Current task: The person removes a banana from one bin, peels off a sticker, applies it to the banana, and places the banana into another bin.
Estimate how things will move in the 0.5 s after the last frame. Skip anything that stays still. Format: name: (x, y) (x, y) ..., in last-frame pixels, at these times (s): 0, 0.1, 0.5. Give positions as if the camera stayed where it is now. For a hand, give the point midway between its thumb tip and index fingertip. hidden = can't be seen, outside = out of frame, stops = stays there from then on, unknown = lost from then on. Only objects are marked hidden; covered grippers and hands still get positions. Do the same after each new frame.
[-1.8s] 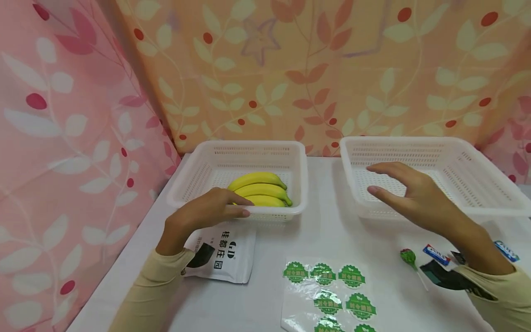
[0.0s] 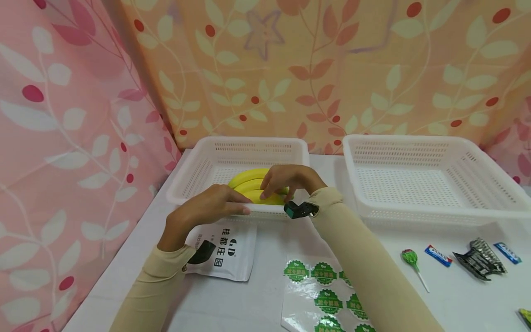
yellow banana: (261, 197) (261, 196) (258, 186)

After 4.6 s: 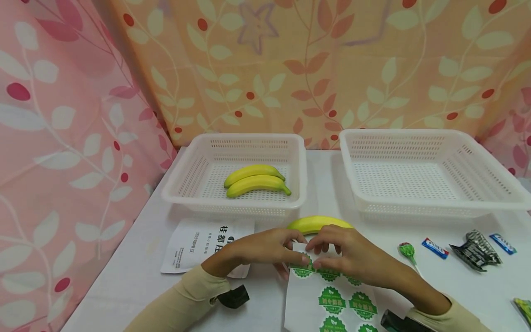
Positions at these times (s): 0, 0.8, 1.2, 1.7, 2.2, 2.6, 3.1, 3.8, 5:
yellow banana: (322, 223) (322, 223) (322, 223) (322, 223) (322, 223) (325, 228) (326, 230) (325, 230) (328, 235)
sheet of green stickers: (331, 292) (329, 297) (327, 303) stops
round green sticker: (302, 267) (299, 263) (314, 236) (314, 236) (320, 224) (323, 223) (321, 226) (320, 229) (322, 233)
round green sticker: (329, 271) (327, 276) (323, 280) stops
left hand: (307, 259) (301, 256) (298, 252) (306, 237) (307, 229) (312, 227) (317, 231) (317, 227) (319, 233)
right hand: (308, 263) (313, 269) (326, 241) (320, 243) (329, 229) (331, 226) (330, 229) (320, 234) (335, 242)

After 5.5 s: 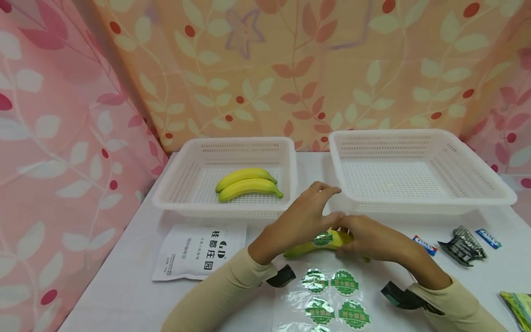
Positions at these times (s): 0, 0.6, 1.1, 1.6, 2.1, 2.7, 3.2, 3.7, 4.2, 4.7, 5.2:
yellow banana: (325, 240) (355, 231) (391, 163) (384, 173) (383, 187) (373, 193) stops
round green sticker: (323, 239) (351, 230) (390, 161) (380, 169) (379, 184) (378, 190) stops
left hand: (343, 205) (346, 192) (348, 193) (348, 192) (348, 192) (347, 193) (349, 195) (318, 215) (256, 207) stops
right hand: (334, 246) (367, 235) (405, 172) (396, 178) (398, 190) (389, 181) (381, 195) (379, 200) (379, 200) (358, 190) (294, 179)

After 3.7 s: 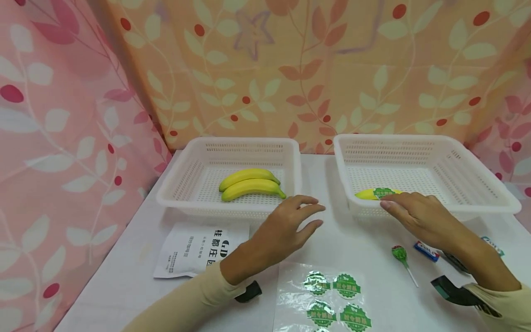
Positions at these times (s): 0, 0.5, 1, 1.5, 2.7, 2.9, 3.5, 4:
yellow banana: (254, 186) (254, 186) (254, 186) (254, 186) (254, 188) (252, 191) (253, 198) (248, 185)
left hand: (323, 217) (260, 207) stops
right hand: (382, 203) (382, 203) (363, 193) (299, 180) (254, 179) (255, 183) (254, 200) (256, 191)

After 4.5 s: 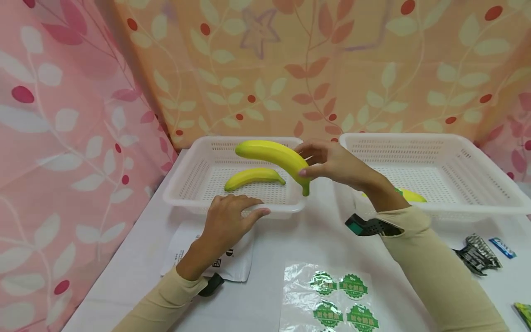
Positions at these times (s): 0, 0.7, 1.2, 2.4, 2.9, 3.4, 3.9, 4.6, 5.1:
yellow banana: hidden (326, 223) (330, 236) stops
sheet of green stickers: (329, 308) (329, 308) (329, 308) (327, 305) (324, 298) (329, 292) (330, 291) (330, 296) (330, 298)
round green sticker: (324, 283) (324, 283) (324, 283) (322, 281) (320, 275) (324, 265) (325, 265) (327, 257) (329, 247)

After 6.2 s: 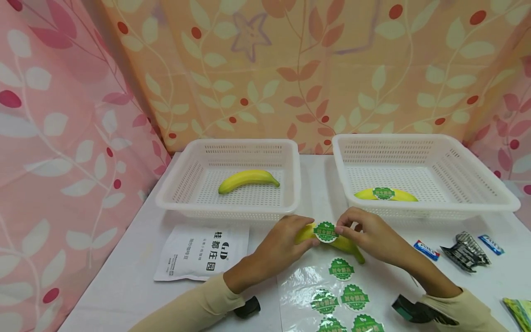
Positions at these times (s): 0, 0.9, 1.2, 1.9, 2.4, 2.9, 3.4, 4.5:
yellow banana: (327, 235) (327, 239) (327, 237) (328, 238) (332, 242) (351, 238) (395, 171) (382, 182)
round green sticker: (326, 232) (321, 232) (322, 234) (321, 235) (327, 240) (349, 236) (395, 168) (379, 178)
left hand: (317, 233) (320, 231) (319, 235) (321, 237) (357, 206) (353, 193) stops
right hand: (336, 233) (324, 233) (322, 238) (329, 242) (332, 245) (359, 243) (403, 178) (394, 184)

